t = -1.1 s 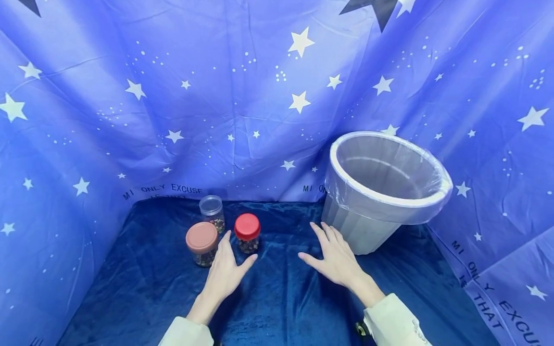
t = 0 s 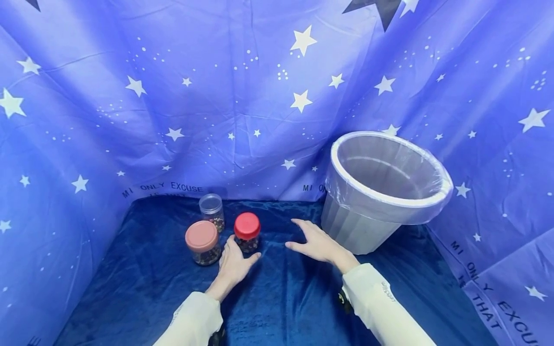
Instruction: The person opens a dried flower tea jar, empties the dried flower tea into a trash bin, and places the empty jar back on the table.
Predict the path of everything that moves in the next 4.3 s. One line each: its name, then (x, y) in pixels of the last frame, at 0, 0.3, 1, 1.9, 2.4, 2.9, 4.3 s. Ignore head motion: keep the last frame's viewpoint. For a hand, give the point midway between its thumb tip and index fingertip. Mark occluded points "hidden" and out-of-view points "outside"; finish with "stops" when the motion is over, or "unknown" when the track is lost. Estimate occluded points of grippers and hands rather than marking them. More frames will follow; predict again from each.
clear plastic jar of dried flower tea: (248, 243) (248, 243) (255, 243) (265, 247) (277, 249) (286, 258) (283, 259)
red jar lid: (247, 224) (247, 225) (259, 228) (275, 237) (289, 240) (299, 244) (296, 245)
left hand: (253, 244) (255, 238) (262, 238) (274, 247) (287, 250) (296, 257) (289, 261)
right hand: (297, 233) (301, 238) (294, 245) (293, 235) (295, 238) (300, 242) (302, 242)

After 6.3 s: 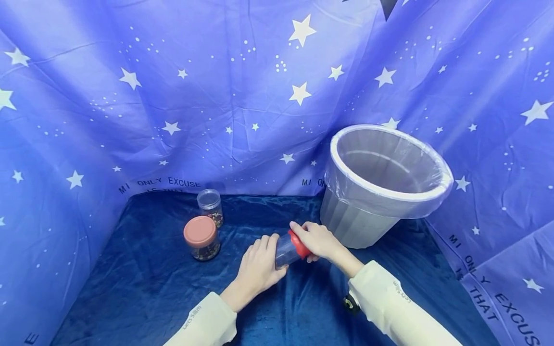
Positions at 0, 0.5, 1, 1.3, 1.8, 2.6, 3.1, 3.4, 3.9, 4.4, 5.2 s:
right hand: (301, 232) (295, 232) (293, 235) (291, 239) (292, 250) (294, 233) (299, 228) (299, 228) (298, 231) (293, 238) (293, 231)

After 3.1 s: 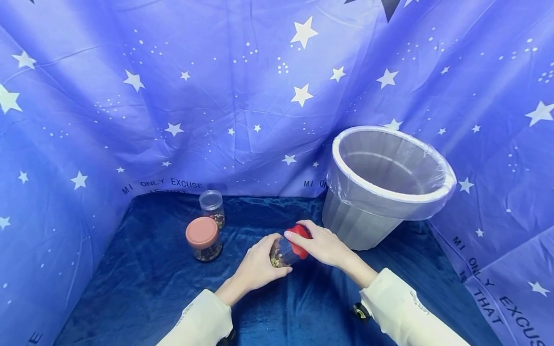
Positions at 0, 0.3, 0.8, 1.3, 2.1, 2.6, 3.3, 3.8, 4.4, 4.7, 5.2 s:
red jar lid: (299, 240) (299, 241) (297, 243) (296, 245) (297, 242) (299, 239) (299, 234) (312, 229) (325, 231) (333, 236) (343, 249)
right hand: (301, 229) (301, 229) (300, 233) (295, 240) (295, 233) (297, 232) (298, 227) (312, 221) (325, 224) (333, 230) (343, 243)

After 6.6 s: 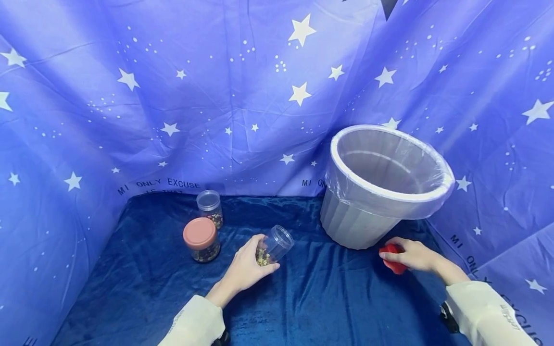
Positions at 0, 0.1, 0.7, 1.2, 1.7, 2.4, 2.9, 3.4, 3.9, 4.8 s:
clear plastic jar of dried flower tea: (274, 246) (273, 248) (274, 255) (275, 254) (276, 251) (276, 249) (276, 248) (276, 246) (274, 233) (275, 223)
left hand: (280, 251) (280, 252) (280, 260) (281, 259) (282, 256) (282, 255) (282, 254) (282, 252) (280, 239) (281, 228)
right hand: (393, 252) (394, 251) (393, 253) (391, 254) (392, 251) (394, 252) (392, 253) (391, 252) (394, 248) (428, 221)

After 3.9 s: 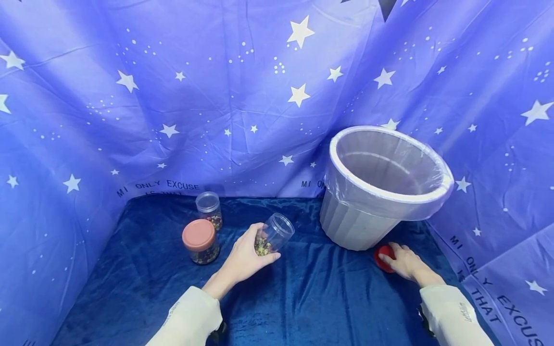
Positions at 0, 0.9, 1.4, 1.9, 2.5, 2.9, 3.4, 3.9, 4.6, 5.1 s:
clear plastic jar of dried flower tea: (274, 235) (274, 225) (273, 216) (267, 204) (258, 189) (250, 177) (254, 169) (264, 156) (284, 142) (301, 134)
left hand: (280, 240) (281, 229) (280, 222) (275, 210) (267, 196) (260, 182) (259, 174) (267, 159) (283, 144) (300, 136)
right hand: (394, 249) (427, 222) unknown

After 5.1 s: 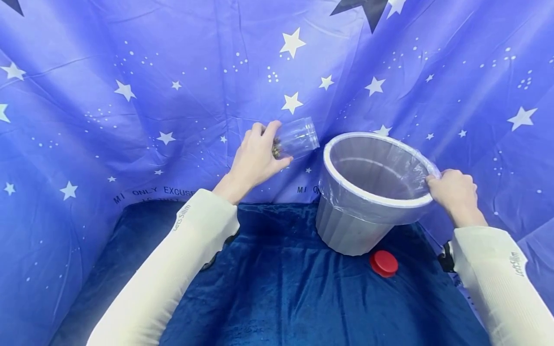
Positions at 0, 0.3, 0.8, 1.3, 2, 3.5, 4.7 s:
clear plastic jar of dried flower tea: (293, 139) (306, 141) (316, 148) (328, 149) (342, 151) (338, 155) (339, 155)
left hand: (293, 142) (304, 144) (309, 152) (316, 150) (328, 147) (329, 144) (329, 153)

